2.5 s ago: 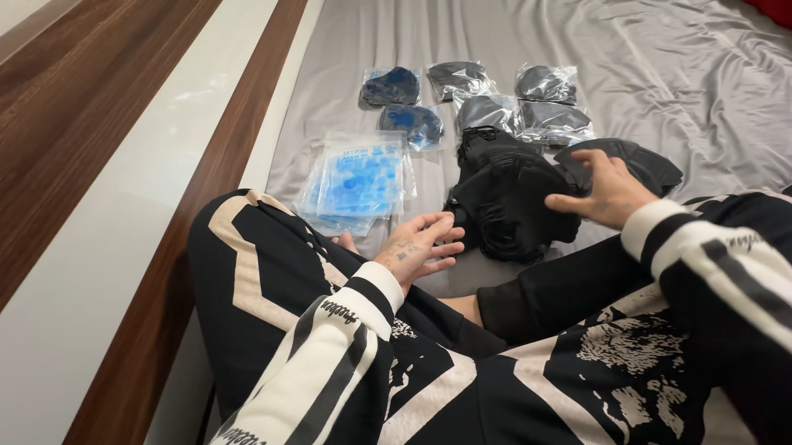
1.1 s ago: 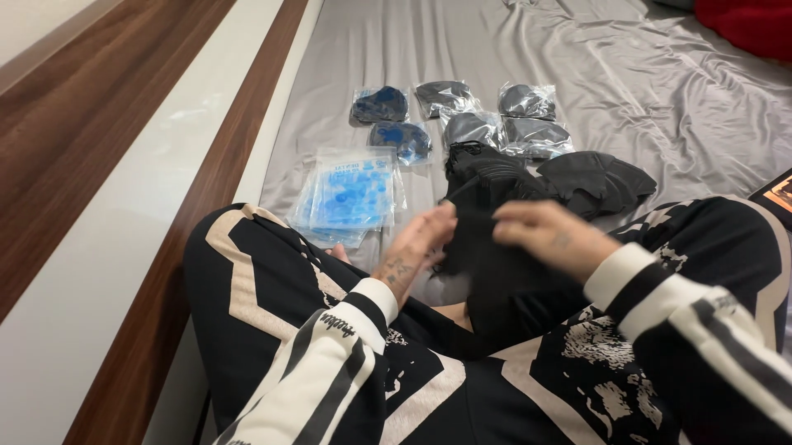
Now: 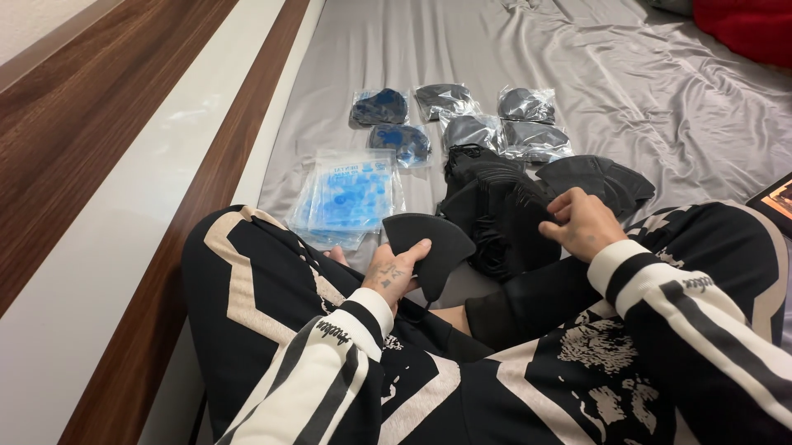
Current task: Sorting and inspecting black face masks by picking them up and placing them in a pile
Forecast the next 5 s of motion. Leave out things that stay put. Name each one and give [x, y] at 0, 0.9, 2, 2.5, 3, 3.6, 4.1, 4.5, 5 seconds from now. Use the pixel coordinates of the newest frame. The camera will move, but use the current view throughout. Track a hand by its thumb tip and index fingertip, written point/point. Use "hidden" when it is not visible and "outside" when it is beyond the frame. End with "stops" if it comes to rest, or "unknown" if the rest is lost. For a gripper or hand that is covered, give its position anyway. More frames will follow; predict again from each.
black face mask: [535, 230] [548, 218] [447, 256] [450, 259] [448, 258] [445, 258] [426, 255] stops
black face mask: hidden hidden hidden hidden hidden hidden [534, 232] [543, 223] [538, 206]
left hand: [438, 237]/[406, 245] [433, 238]/[406, 246] [429, 230]/[425, 240] [423, 211]/[429, 237] [400, 208]/[426, 204] [429, 234]/[418, 252] [414, 232]/[398, 249] stops
right hand: [539, 227]/[550, 211] [555, 209]/[568, 191] [454, 239]/[461, 228] [457, 232]/[463, 219] [472, 231]/[466, 240] [472, 232]/[470, 235] [540, 237]/[566, 208] [549, 221]/[573, 197] [549, 179]/[546, 171]

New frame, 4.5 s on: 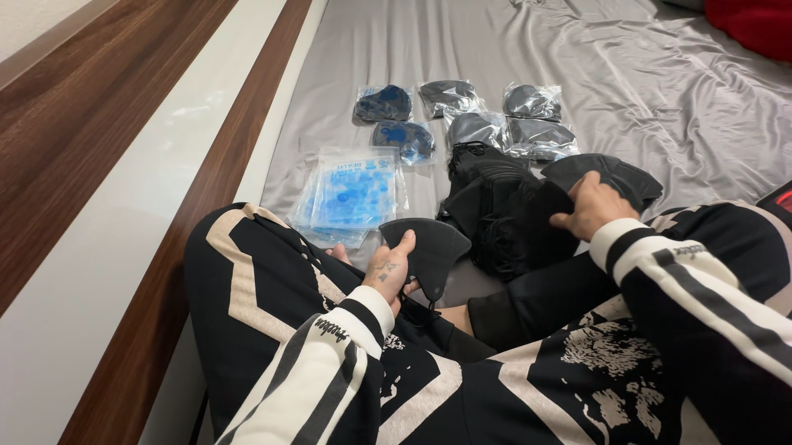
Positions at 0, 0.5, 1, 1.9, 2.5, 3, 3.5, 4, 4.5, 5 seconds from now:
black face mask: [547, 220] [541, 203] [451, 264] [451, 257] [452, 261] [458, 261] [438, 257] [443, 255] [441, 254] [427, 227]
black face mask: hidden hidden hidden hidden hidden hidden hidden [535, 231] [552, 203] [464, 282]
left hand: [416, 227]/[400, 244] [413, 228]/[405, 242] [429, 224]/[417, 241] [426, 207]/[423, 235] [409, 202]/[435, 208] [453, 233]/[447, 248] [427, 230]/[408, 248] [433, 228]/[414, 245] stops
right hand: [553, 219]/[578, 195] [553, 176]/[551, 168] [458, 234]/[451, 227] [468, 224]/[467, 225] [465, 228]/[457, 242] [464, 223]/[460, 237] [544, 217]/[545, 209] [538, 235]/[564, 211] [567, 189]/[572, 177] [471, 248]/[459, 241]

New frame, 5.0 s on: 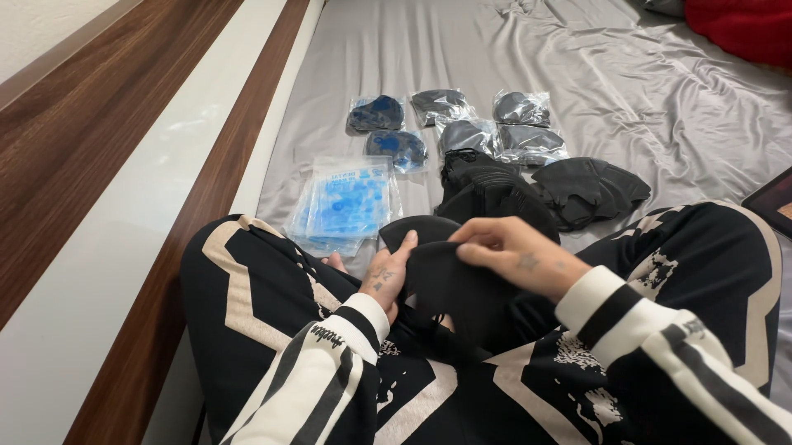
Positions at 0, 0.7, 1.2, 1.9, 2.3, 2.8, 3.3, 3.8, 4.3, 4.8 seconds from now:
black face mask: [455, 284] [442, 262] [439, 257] [436, 259] [421, 254] [422, 255] [422, 255] [422, 250] hidden hidden
black face mask: hidden hidden hidden hidden hidden [522, 227] [533, 221] [496, 279] [435, 260] [433, 260]
left hand: [420, 228]/[409, 245] [402, 197]/[430, 234] [385, 205]/[411, 202] [419, 236]/[408, 251] [413, 226]/[383, 251] [415, 227]/[387, 250] [417, 227]/[385, 251] [417, 224]/[384, 250] [429, 227]/[408, 245] [430, 202]/[411, 241]
right hand: [461, 250]/[450, 243] [450, 236]/[453, 225] [462, 227]/[457, 232] [462, 227]/[460, 236] [527, 233]/[537, 220] [524, 244]/[552, 210] [552, 208]/[562, 191] [493, 233]/[482, 229] [441, 244]/[446, 227] [443, 232]/[444, 219]

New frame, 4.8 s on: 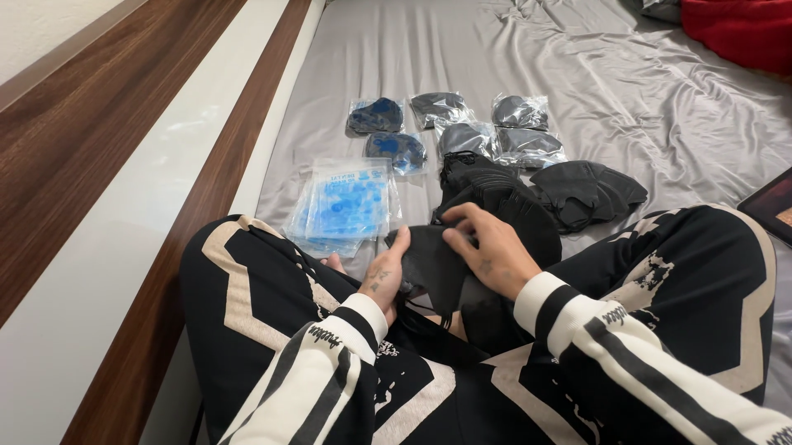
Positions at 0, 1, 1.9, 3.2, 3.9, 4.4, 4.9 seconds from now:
black face mask: [436, 261] [445, 262] [428, 259] [405, 235] hidden hidden hidden
black face mask: hidden hidden [523, 232] [452, 283] [445, 265] stops
left hand: [434, 203]/[414, 241] [422, 224]/[434, 239] [418, 235]/[403, 256] [418, 232]/[396, 256] [418, 221]/[415, 241] [416, 203]/[419, 227] [402, 214]/[424, 212]
right hand: [446, 233]/[446, 220] [465, 228]/[464, 251] [533, 245]/[558, 218] [453, 234]/[432, 229] [453, 229]/[458, 223] [470, 226]/[468, 239] [468, 223]/[465, 239]

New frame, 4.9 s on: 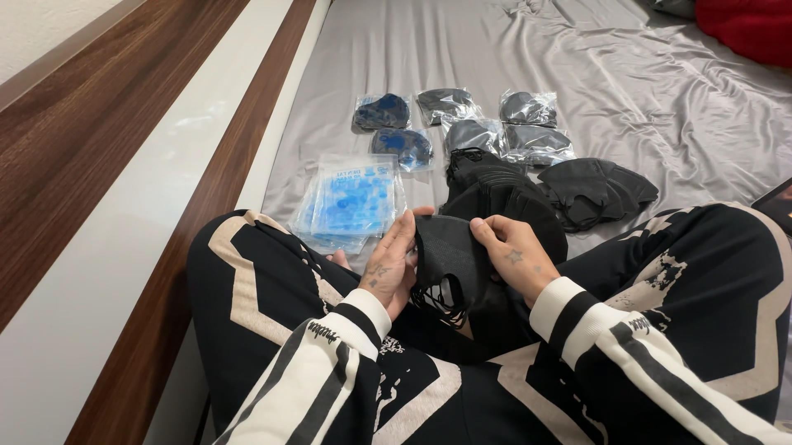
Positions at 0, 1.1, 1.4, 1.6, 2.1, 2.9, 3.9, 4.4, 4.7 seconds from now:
black face mask: [454, 257] [437, 251] [436, 251] [436, 252] [434, 251] hidden hidden hidden hidden
black face mask: hidden [529, 231] [533, 227] [539, 226] [536, 219] [450, 258] [454, 264] stops
left hand: [409, 211]/[431, 209] [434, 229]/[411, 255] [438, 229]/[414, 254] [436, 229]/[409, 253] [425, 230]/[401, 252] [438, 246]/[432, 262] [416, 209]/[428, 226] [405, 210]/[434, 211] [441, 231]/[442, 236]
right hand: [475, 221]/[472, 237] [536, 251]/[565, 221] [543, 243]/[574, 217] [554, 231]/[582, 205] [554, 208]/[554, 196] [468, 235]/[466, 224] [475, 237]/[472, 248] stops

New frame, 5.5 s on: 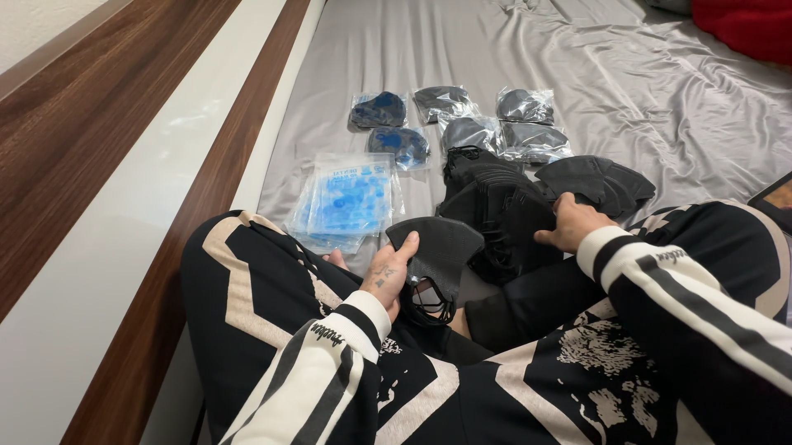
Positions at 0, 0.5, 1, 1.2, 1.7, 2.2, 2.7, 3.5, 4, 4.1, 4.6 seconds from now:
black face mask: [439, 251] [441, 251] [434, 242] [406, 229] hidden hidden hidden hidden hidden hidden hidden
black face mask: [531, 227] [543, 227] [539, 222] [480, 253] [449, 252] [449, 259] [450, 258] [454, 260] [437, 249] stops
left hand: [425, 224]/[413, 242] [429, 223]/[410, 241] [408, 226]/[409, 242] [420, 220]/[409, 241] [435, 236]/[433, 249] [413, 198]/[424, 227] [406, 209]/[429, 220] [447, 233]/[439, 251] [425, 224]/[410, 243] stops
right hand: [535, 233]/[561, 211] [556, 219]/[573, 206] [547, 187]/[544, 191] [501, 215]/[493, 218] [461, 228]/[467, 217] [466, 231]/[469, 219] [471, 230]/[467, 244] [467, 233]/[463, 242] [532, 224]/[540, 215] [536, 223]/[548, 209] [545, 227]/[572, 202]

